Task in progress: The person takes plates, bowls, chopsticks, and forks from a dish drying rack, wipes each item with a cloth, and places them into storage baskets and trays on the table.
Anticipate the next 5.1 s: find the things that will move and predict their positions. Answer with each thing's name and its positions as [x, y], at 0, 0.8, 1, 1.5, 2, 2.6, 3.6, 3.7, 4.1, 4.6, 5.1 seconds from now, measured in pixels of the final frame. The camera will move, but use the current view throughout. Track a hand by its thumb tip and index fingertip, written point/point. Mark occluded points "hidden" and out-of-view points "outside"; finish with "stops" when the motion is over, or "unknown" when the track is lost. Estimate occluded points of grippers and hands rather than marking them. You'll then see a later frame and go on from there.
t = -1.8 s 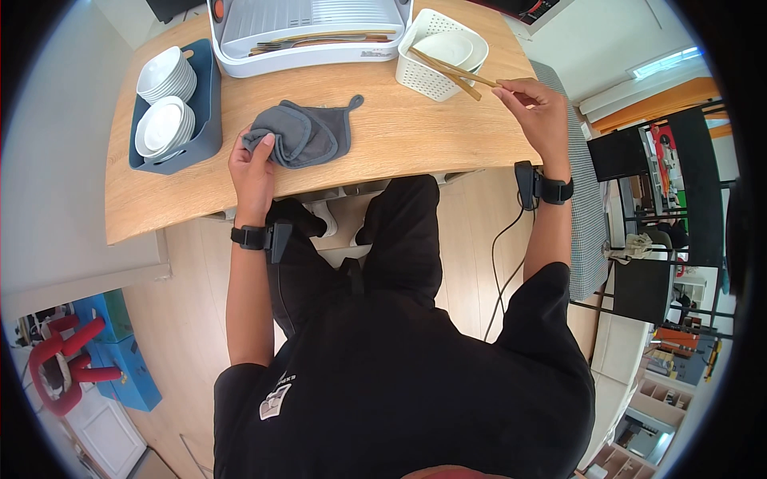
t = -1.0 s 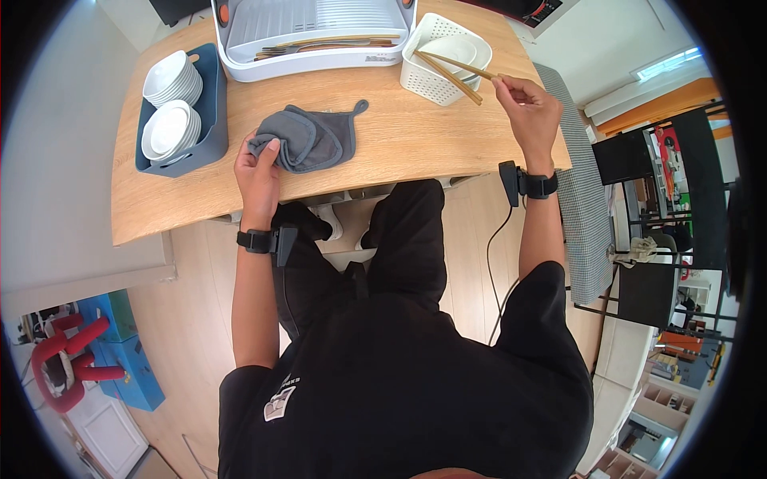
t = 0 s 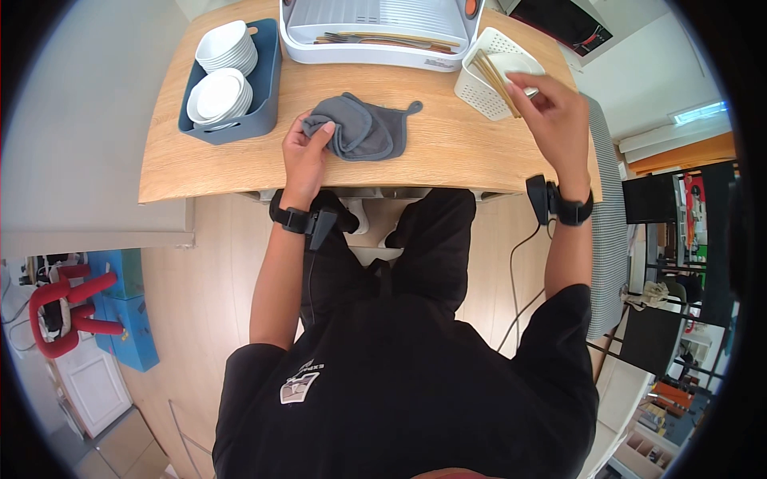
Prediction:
pair of light and dark brown chopsticks: hidden hidden hidden hidden [383, 39] [379, 37] [382, 38] [381, 37] [388, 37] [398, 36] [445, 26]
right hand: [513, 88]/[515, 77] [416, 41]/[425, 43] [420, 41]/[422, 42] [437, 43]/[434, 37] [436, 43]/[434, 45] [433, 45]/[445, 52] [432, 47]/[432, 43] [433, 46]/[434, 41] [441, 45]/[443, 40] [465, 37]/[465, 36] [502, 18]/[497, 20]

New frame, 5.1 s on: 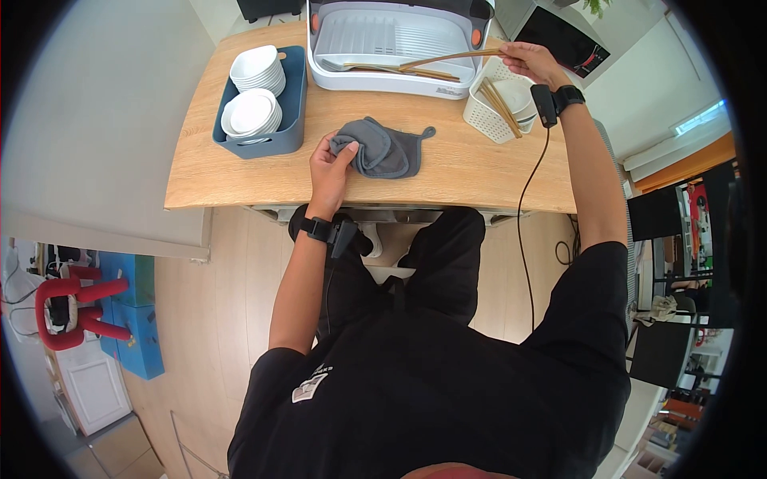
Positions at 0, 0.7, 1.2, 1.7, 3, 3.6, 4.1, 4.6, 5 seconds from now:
gray cloth: [379, 148] [382, 149] [385, 150] [387, 154] [373, 159] [391, 146] [396, 142] [385, 144] [379, 137]
pair of light and dark brown chopsticks: [453, 56] [417, 107] [404, 98] [382, 95] [355, 125] [358, 118] [347, 130] [360, 138] [397, 163]
left hand: [353, 144]/[350, 130] [349, 141]/[351, 128] [365, 149]/[356, 130] [372, 155]/[360, 133] [361, 146]/[359, 139] [366, 150]/[364, 137] [370, 154]/[372, 148] [351, 141]/[357, 136] [338, 141]/[342, 139]
right hand: [503, 47]/[498, 49] [468, 58]/[466, 59] [442, 45]/[442, 40] [392, 30]/[391, 24] [396, 154]/[390, 137] [378, 167]/[379, 150] [373, 166]/[373, 146] [400, 168]/[401, 153] [443, 210]/[440, 193]

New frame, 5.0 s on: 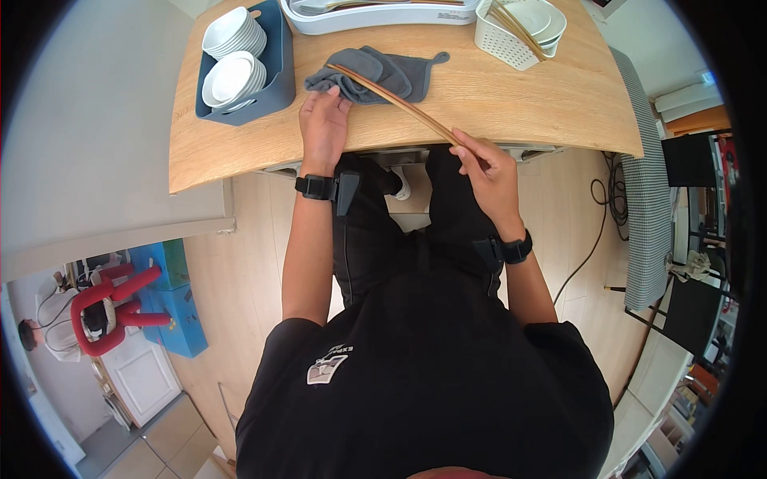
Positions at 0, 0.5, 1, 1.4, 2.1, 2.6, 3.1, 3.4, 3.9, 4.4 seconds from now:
gray cloth: [375, 74] [385, 90] [384, 98] [389, 98] [388, 97] [389, 97] [381, 93] [384, 97] [386, 90] [385, 97]
pair of light and dark brown chopsticks: [399, 101] [390, 114] [375, 109] [389, 122] [367, 98] [369, 102] [408, 124] [378, 103] [336, 65] [368, 96]
left hand: [327, 86]/[332, 83] [348, 89]/[346, 79] [351, 93]/[348, 82] [349, 93]/[347, 83] [350, 95]/[348, 85] [353, 92]/[350, 86] [342, 91]/[341, 83] [347, 92]/[347, 83] [359, 98]/[354, 88] [350, 93]/[349, 84]
right hand: [461, 149]/[455, 130] [451, 171]/[440, 145] [427, 169]/[417, 140] [444, 179]/[434, 153] [418, 160]/[407, 131] [424, 158]/[409, 128] [470, 169]/[463, 154] [440, 149]/[433, 138] [382, 119]/[382, 103] [433, 140]/[431, 125]

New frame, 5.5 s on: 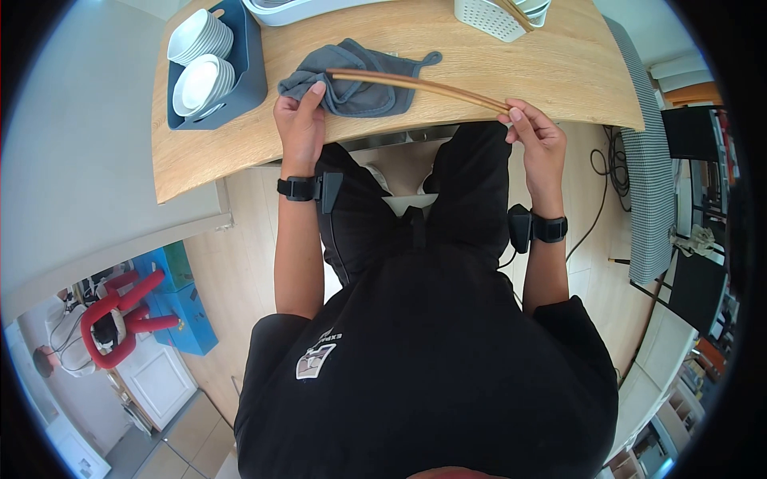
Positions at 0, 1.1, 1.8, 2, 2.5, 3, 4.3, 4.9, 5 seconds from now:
pair of light and dark brown chopsticks: [419, 84] outside outside outside hidden hidden hidden hidden hidden
right hand: [513, 111]/[507, 100] [566, 14]/[568, 4] [502, 21]/[504, 10] [498, 19]/[500, 7] outside outside outside outside outside

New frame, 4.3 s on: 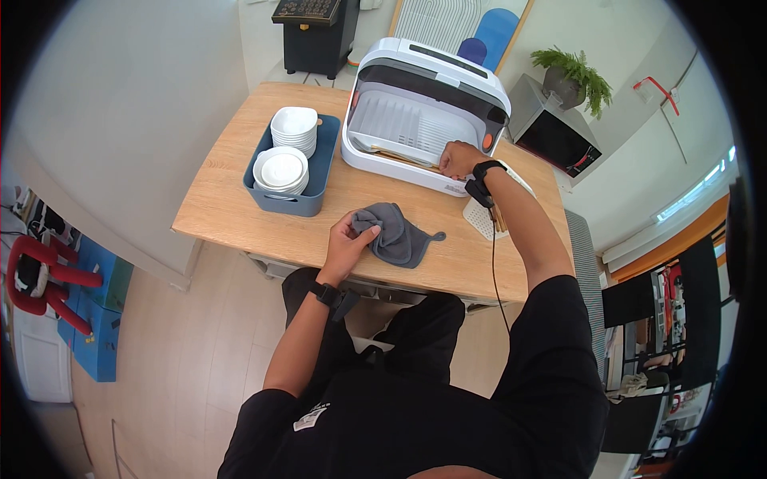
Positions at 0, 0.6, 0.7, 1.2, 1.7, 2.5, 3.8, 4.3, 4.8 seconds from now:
gray cloth: [393, 235] [393, 235] [393, 235] [392, 234] [378, 230] [422, 285] [425, 309] [436, 314] [409, 252]
pair of light bamboo chopsticks: [409, 159] [410, 159] [409, 158] [448, 155] [416, 200] [402, 287] [435, 300] [468, 313] [497, 278]
left hand: [377, 228]/[375, 212] [377, 227]/[374, 212] [377, 227]/[375, 212] [376, 227]/[374, 214] [359, 220]/[361, 213] [406, 284]/[408, 266] [430, 317]/[429, 298] [437, 326]/[438, 305] [375, 243]/[387, 237]
right hand: [448, 173]/[446, 172] [449, 173]/[449, 172] [449, 170]/[449, 165] [492, 171]/[494, 164] [469, 250]/[471, 249] [418, 338]/[418, 335] [468, 305]/[463, 305] [492, 297]/[478, 299] [529, 302]/[515, 287]

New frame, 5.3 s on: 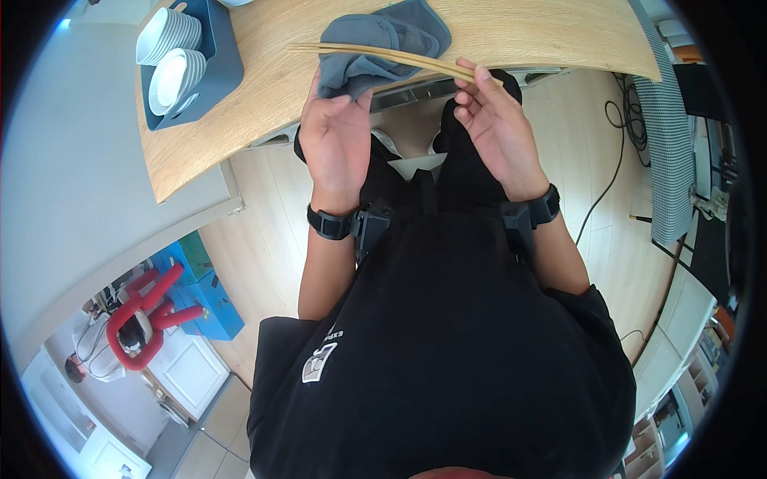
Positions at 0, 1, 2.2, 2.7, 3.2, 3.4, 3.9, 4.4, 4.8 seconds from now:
gray cloth: [381, 44] [402, 57] [386, 55] [352, 51] [392, 60] [434, 66] [462, 122] [419, 85] [419, 90]
pair of light bamboo chopsticks: [398, 56] [356, 68] [354, 72] [342, 76] [340, 62] [375, 43] [531, 55] [471, 136] [431, 136]
left hand: [338, 95]/[340, 50] [370, 80]/[373, 65] [360, 72]/[364, 60] [324, 69]/[329, 57] [373, 75]/[376, 63] [409, 85]/[410, 70] [447, 137]/[451, 105] [390, 90]/[403, 71] [388, 94]/[402, 77]
right hand: [489, 69]/[459, 62] [424, 112]/[422, 94] [440, 120]/[432, 101] [450, 119]/[443, 103] [444, 117]/[442, 103] [443, 119]/[442, 107] [509, 73]/[496, 68] [475, 116]/[458, 125] [435, 137]/[422, 149]

